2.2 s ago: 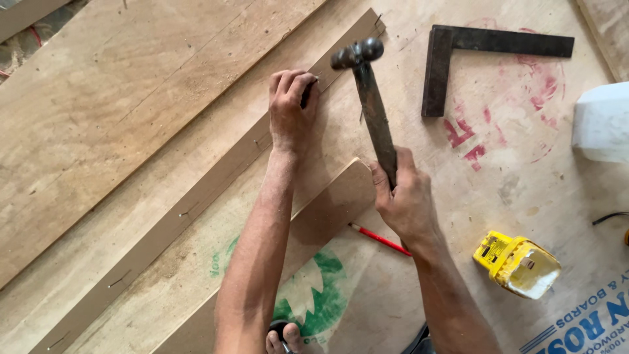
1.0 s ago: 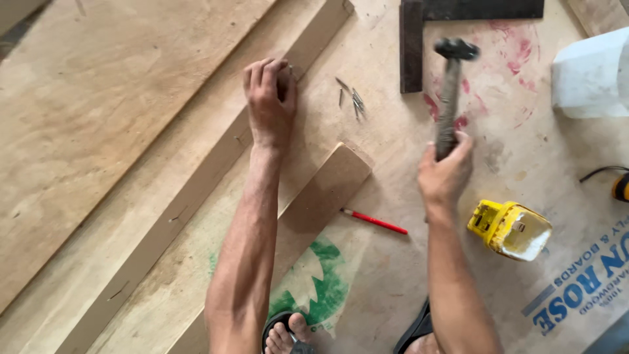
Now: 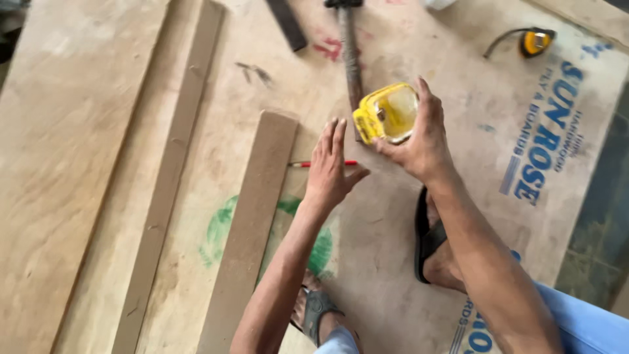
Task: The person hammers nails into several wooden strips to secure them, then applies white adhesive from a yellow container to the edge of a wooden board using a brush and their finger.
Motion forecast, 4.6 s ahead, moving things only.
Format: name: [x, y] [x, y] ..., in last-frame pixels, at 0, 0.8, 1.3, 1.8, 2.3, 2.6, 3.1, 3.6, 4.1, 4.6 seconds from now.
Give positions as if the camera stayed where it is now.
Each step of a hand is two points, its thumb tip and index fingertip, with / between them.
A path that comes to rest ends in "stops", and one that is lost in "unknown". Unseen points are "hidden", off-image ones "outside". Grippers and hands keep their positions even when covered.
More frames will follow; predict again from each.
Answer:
yellow glue container: [387, 114] [410, 127] [347, 118] [344, 109] [354, 104] [351, 105] [344, 107] [294, 114] [398, 104] [425, 71]
flat wooden glue stick: [381, 115] [410, 123] [398, 111] [375, 117] [379, 129] [382, 142] [375, 147] [374, 155] [441, 48] [336, 122]
left hand: [365, 166]/[339, 127] [395, 144]/[362, 106] [349, 134]/[305, 126] [340, 131]/[308, 130] [342, 131]/[317, 127] [339, 133]/[312, 130] [338, 133]/[313, 131] [308, 121]/[269, 124] [405, 126]/[362, 101] [308, 154]/[278, 139]
right hand: [377, 144]/[421, 81] [432, 129]/[418, 131] [435, 128]/[424, 120] [393, 143]/[379, 117] [395, 154]/[373, 135] [394, 168]/[375, 155] [389, 167]/[379, 173] [419, 152]/[396, 154] [468, 81]/[455, 73] [358, 149]/[348, 143]

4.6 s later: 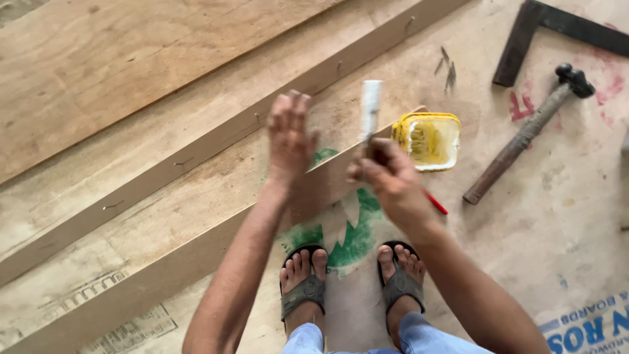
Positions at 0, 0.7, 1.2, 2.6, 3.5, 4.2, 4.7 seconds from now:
flat wooden glue stick: [370, 120] [439, 90] [454, 74] [386, 50] [345, 96] [507, 140] [529, 162]
long narrow wooden strip with nails: [234, 131] [236, 129] [234, 119] [216, 119] [217, 120] [246, 114] [247, 124]
left hand: [326, 131]/[308, 97] [302, 98]/[283, 75] [293, 78]/[286, 83] [293, 59]/[280, 79] [294, 58]/[282, 78] [317, 98]/[303, 64] [318, 100]/[308, 72]
right hand: [370, 159]/[366, 147] [421, 107]/[433, 96] [434, 99]/[439, 89] [375, 82]/[381, 63] [344, 127]/[344, 102] [549, 162]/[562, 135] [479, 114]/[473, 71]

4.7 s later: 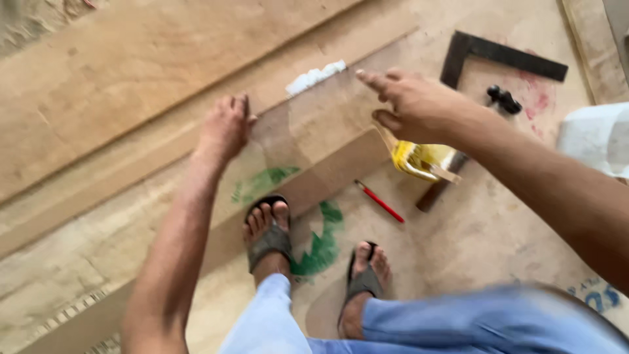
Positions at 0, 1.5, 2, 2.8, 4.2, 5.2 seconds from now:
long narrow wooden strip with nails: [192, 141] [199, 122] [199, 124] [195, 129] [197, 136] [203, 129]
right hand: [380, 112]/[368, 77] [403, 16]/outside [388, 40]/[388, 1] [351, 65]/[353, 19] [332, 82]/[315, 51] [393, 38]/[409, 4]

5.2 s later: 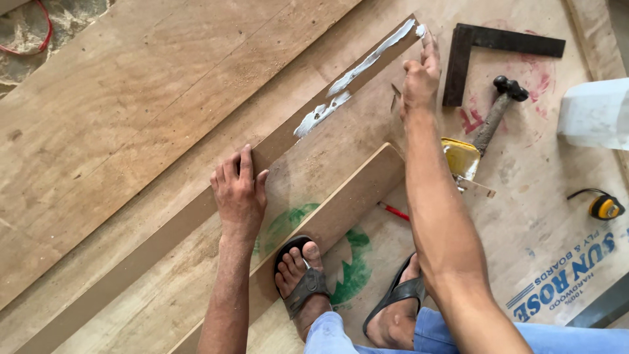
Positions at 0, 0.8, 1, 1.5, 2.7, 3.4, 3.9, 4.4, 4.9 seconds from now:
left hand: [266, 171]/[244, 145] [267, 179]/[246, 152] [268, 178]/[246, 152] [267, 177]/[244, 150] [271, 179]/[247, 153] stops
right hand: [407, 67]/[425, 26] [381, 106]/[397, 60] [375, 117]/[389, 73] [363, 133]/[360, 91] [345, 143]/[346, 102] [314, 170]/[313, 129] [324, 152]/[329, 111] [328, 144]/[336, 102] [303, 168]/[314, 122]

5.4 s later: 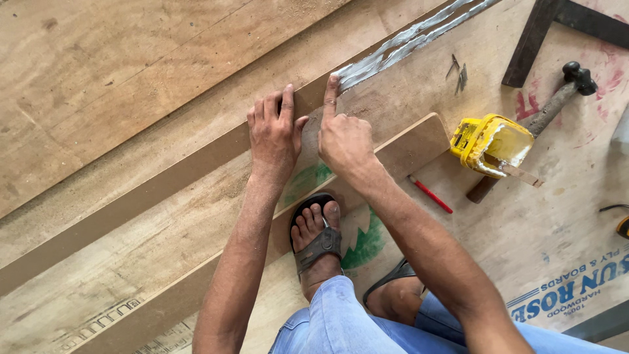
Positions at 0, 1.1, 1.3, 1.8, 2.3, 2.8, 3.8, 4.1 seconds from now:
right hand: [326, 129]/[342, 77] [342, 120]/[351, 76] [339, 127]/[339, 88] [466, 61]/[484, 23] [404, 87]/[421, 37] [353, 113]/[357, 71] [320, 127]/[323, 80] [428, 60]/[443, 32]

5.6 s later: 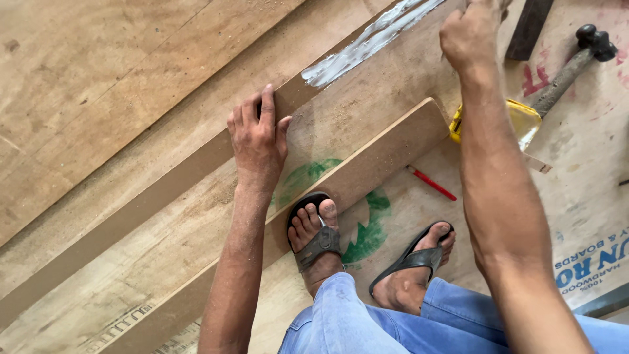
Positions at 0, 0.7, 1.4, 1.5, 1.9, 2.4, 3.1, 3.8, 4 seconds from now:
long narrow wooden strip with nails: [218, 148] [218, 150] [216, 146] [215, 147] [217, 151] [243, 148] [264, 175] [185, 172] [176, 172]
left hand: [290, 121]/[266, 87] [290, 119]/[266, 85] [289, 117]/[265, 83] [289, 117]/[266, 82] [291, 116]/[271, 83] [301, 104]/[290, 71] [359, 144]/[357, 117] [257, 101]/[254, 97] [255, 100]/[253, 95]
right hand: [466, 19]/outside [457, 12]/outside [398, 55]/[386, 11] [411, 49]/outside [369, 108]/[359, 61] [437, 144]/[464, 101] [444, 200]/[435, 152] [311, 112]/[343, 50] [310, 106]/[343, 50]

